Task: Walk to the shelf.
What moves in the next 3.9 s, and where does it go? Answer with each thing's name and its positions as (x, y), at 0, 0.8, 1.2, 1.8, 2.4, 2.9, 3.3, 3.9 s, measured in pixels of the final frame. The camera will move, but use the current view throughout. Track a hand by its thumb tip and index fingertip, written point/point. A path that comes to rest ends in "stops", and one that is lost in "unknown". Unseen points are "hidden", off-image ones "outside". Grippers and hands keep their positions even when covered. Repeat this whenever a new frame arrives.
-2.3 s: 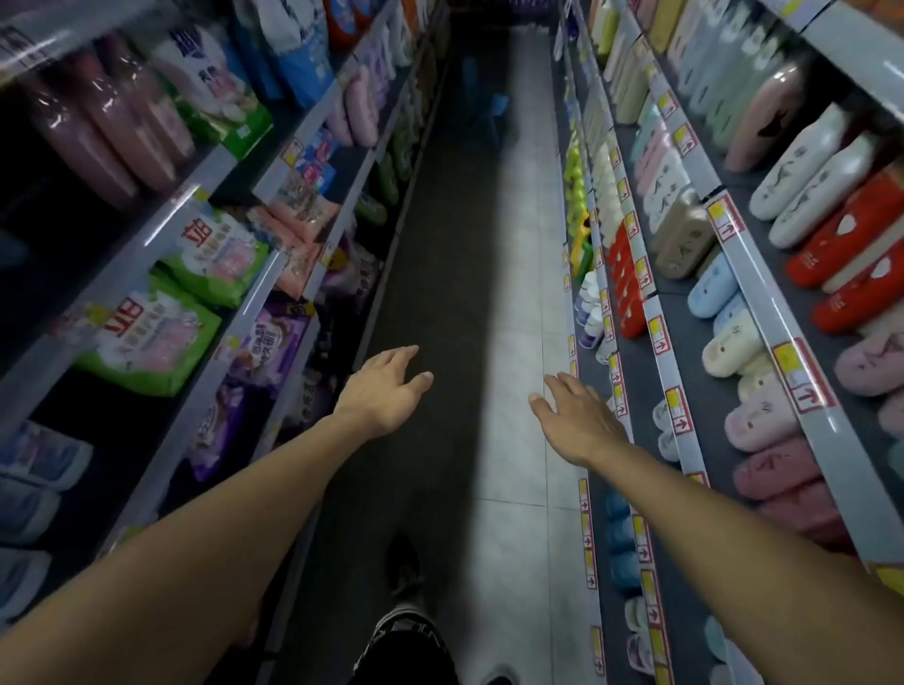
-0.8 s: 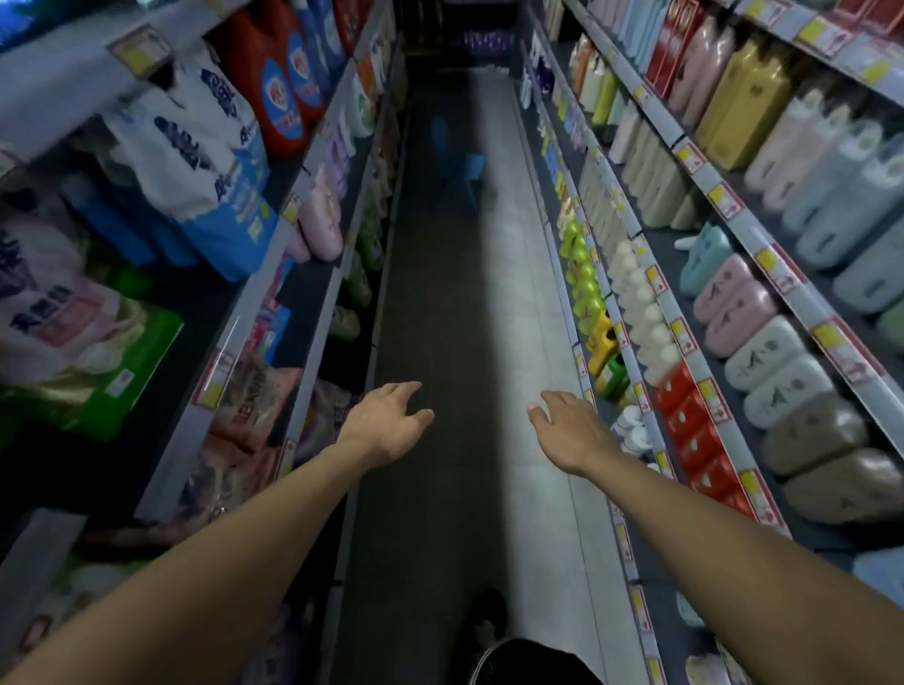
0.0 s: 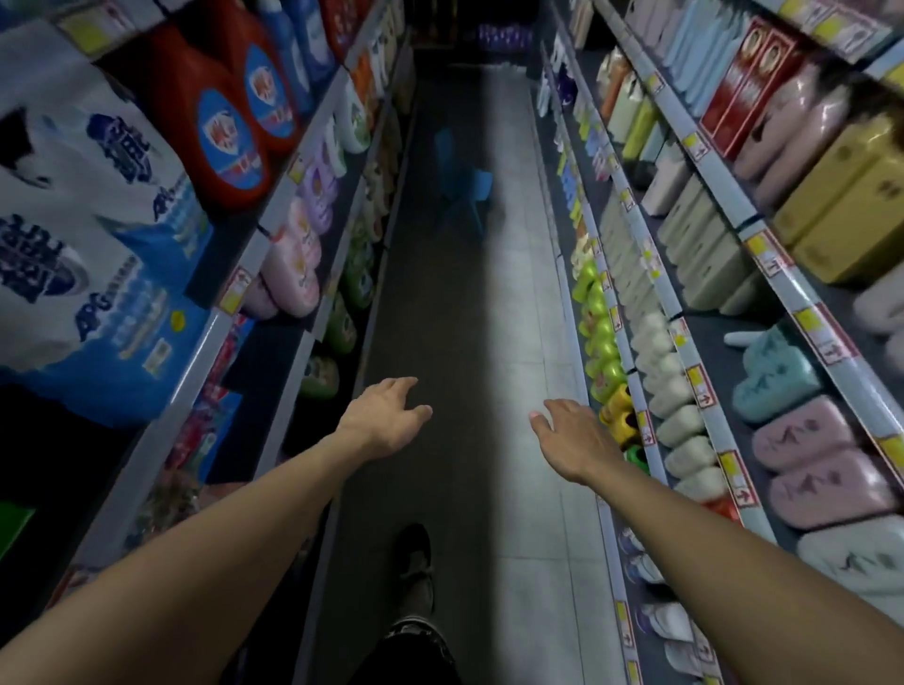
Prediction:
left hand: (428, 404)/(411, 376) (450, 237)/(441, 231) (487, 184)/(475, 182) (499, 143)/(486, 142) (474, 100)/(466, 102) (485, 87)/(477, 87) (506, 67)/(497, 71) (512, 61)/(502, 66)
right hand: (535, 411)/(548, 401) (523, 249)/(536, 253) (555, 198)/(565, 205) (560, 157)/(567, 163) (523, 111)/(532, 118) (532, 92)/(539, 99) (549, 79)/(555, 88) (552, 70)/(557, 82)

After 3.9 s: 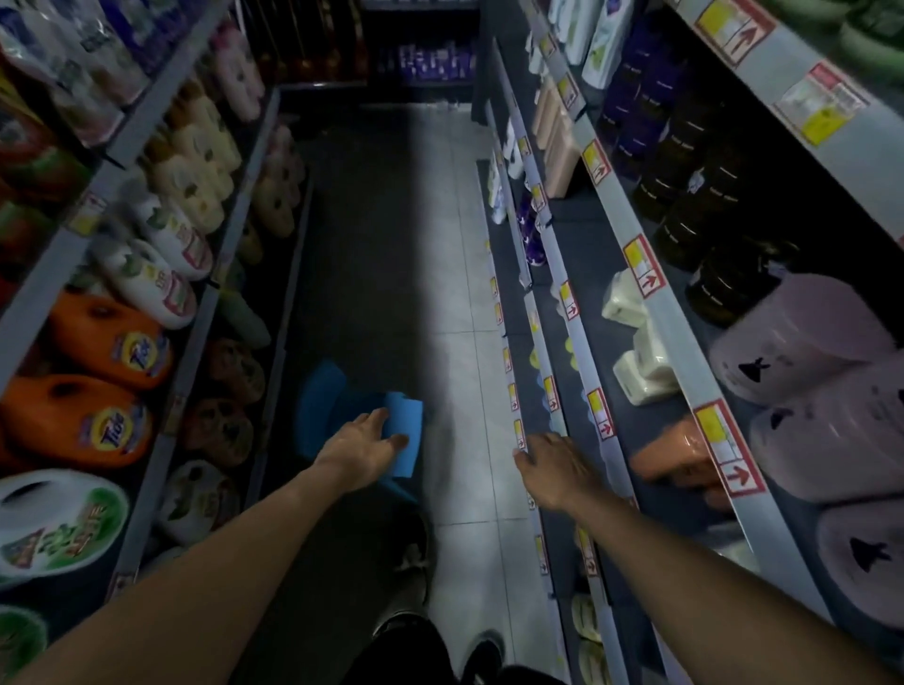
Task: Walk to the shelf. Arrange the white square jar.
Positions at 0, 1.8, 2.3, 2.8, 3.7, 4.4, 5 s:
left hand: (404, 432)/(385, 408) (557, 254)/(550, 244) unknown

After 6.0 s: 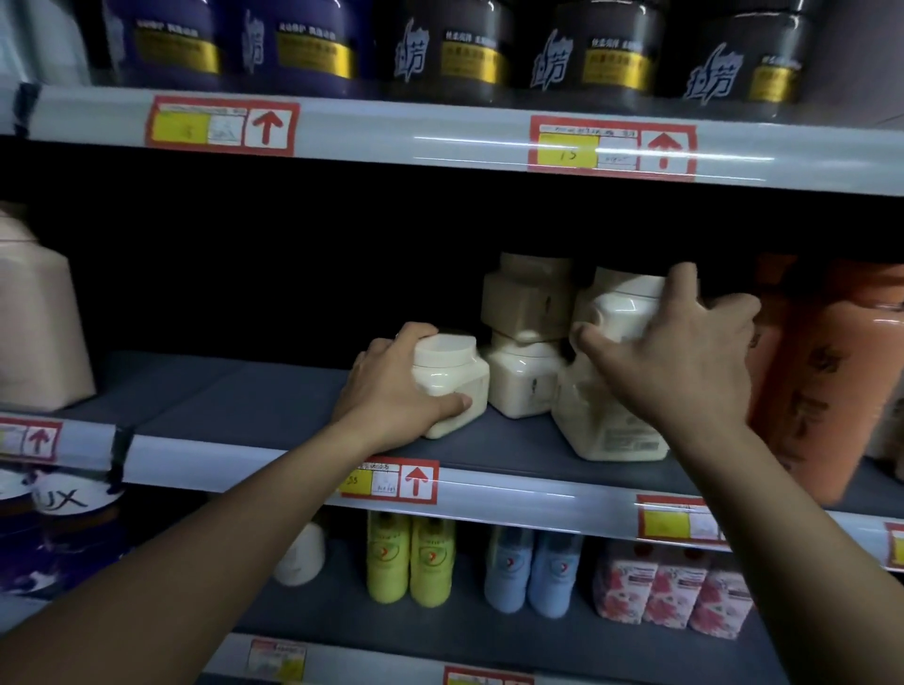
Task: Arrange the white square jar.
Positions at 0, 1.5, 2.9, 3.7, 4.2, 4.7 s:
white square jar: (448, 381) (226, 361) (238, 346) (227, 337) stops
white square jar: (624, 318) (348, 372) (310, 353) stops
left hand: (467, 401)/(437, 332) (198, 378)/(218, 313) (222, 365)/(209, 326) (306, 391)/(299, 345) (462, 393)/(437, 344) (534, 332)/(473, 337)
right hand: (580, 330)/(663, 289) (339, 394)/(372, 327) (316, 370)/(342, 355) (443, 411)/(451, 381) (620, 411)/(615, 377) (613, 392)/(648, 344)

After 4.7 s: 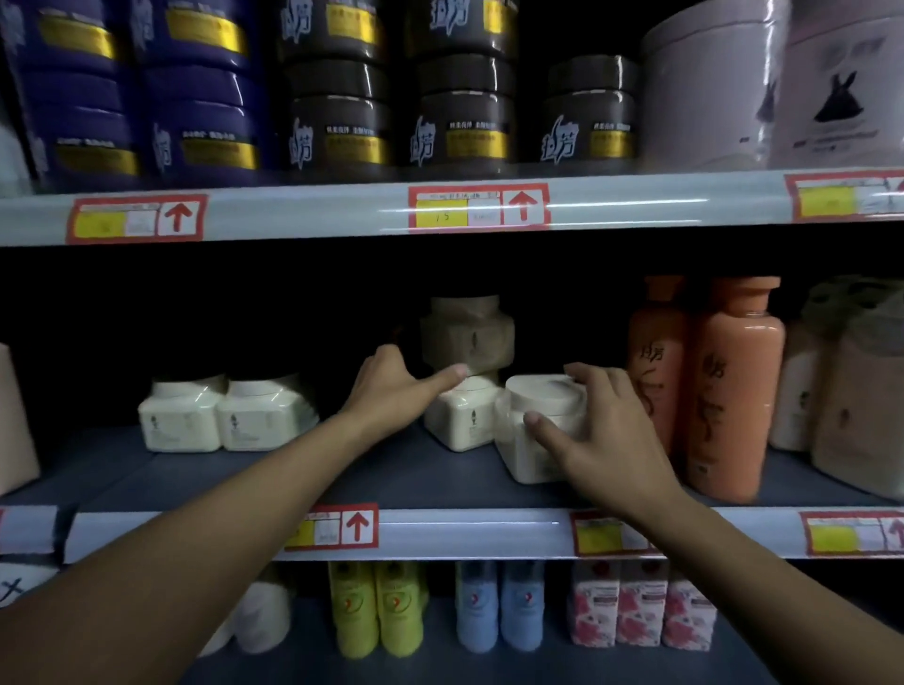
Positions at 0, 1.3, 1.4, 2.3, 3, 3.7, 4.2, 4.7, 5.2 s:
white square jar: (468, 335) (397, 368) (372, 382) (153, 439) (141, 448) (137, 442) (128, 441) stops
white square jar: (542, 428) (515, 430) (497, 433) (354, 431) (349, 423) (343, 411) (347, 412) (331, 423) (261, 446)
left hand: (462, 368)/(411, 378) (402, 394)/(356, 360) (370, 415)/(335, 362) (135, 476)/(126, 418) (102, 493)/(134, 423) (94, 482)/(125, 424) (122, 468)/(144, 415) stops
right hand: (532, 417)/(565, 368) (474, 441)/(533, 379) (453, 445)/(514, 380) (288, 447)/(366, 380) (295, 447)/(362, 378) (309, 431)/(357, 386) (311, 432)/(364, 390) (288, 450)/(343, 376) (211, 483)/(282, 400)

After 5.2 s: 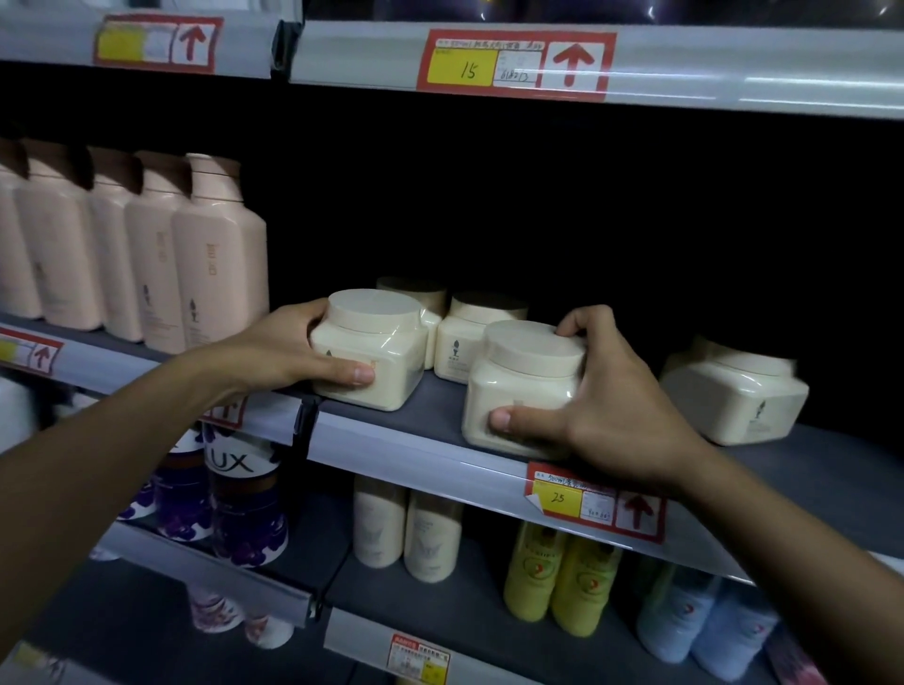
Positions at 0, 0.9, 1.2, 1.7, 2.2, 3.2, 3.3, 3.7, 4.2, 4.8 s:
white square jar: (525, 388) (458, 365) (458, 365) (462, 368) stops
white square jar: (736, 391) (736, 391) (736, 391) (736, 391) (736, 391) (736, 391) (736, 391) (758, 396) stops
left hand: (373, 380)/(370, 320) (364, 381)/(374, 320) (360, 385)/(364, 318) (341, 395)/(335, 314) (324, 396)/(314, 315) (589, 418)/(578, 342) (619, 424)/(611, 349) (760, 426)/(683, 344) (802, 421)/(715, 387) (805, 424)/(705, 362)
right hand: (495, 423)/(559, 340) (421, 394)/(494, 316) (437, 405)/(496, 311) (480, 417)/(518, 310) (562, 427)/(586, 361) (829, 480)/(849, 423) (839, 480)/(858, 423) outside outside outside

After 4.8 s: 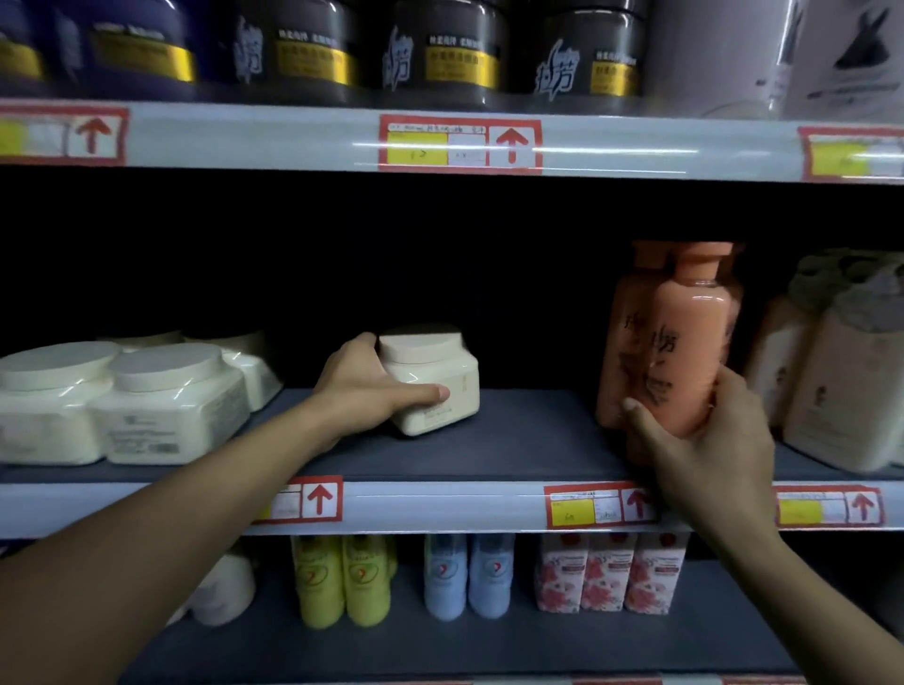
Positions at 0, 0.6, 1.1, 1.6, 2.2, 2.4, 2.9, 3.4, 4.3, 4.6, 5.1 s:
white square jar: (429, 380) (280, 341) (61, 326) (53, 314) (40, 312) (28, 313) (21, 314) stops
orange pump bottle: (681, 353) (531, 350) (436, 342) (403, 330) (385, 324) (380, 324) (375, 323) (372, 324) (352, 323) stops
left hand: (446, 394)/(403, 356) (296, 358)/(249, 299) (81, 326)/(24, 284) (88, 309)/(7, 280) (91, 339)/outside (96, 335)/outside (99, 358)/outside (71, 368)/outside (27, 399)/outside (128, 406)/(68, 357) (419, 448)/(391, 403)
right hand: (629, 404)/(690, 371) (479, 404)/(518, 369) (377, 395)/(429, 357) (354, 380)/(396, 364) (344, 371)/(383, 364) (340, 370)/(380, 363) (340, 372)/(379, 366) (345, 385)/(386, 367) (390, 408)/(414, 371) (451, 412)/(464, 377) (626, 423)/(636, 396)

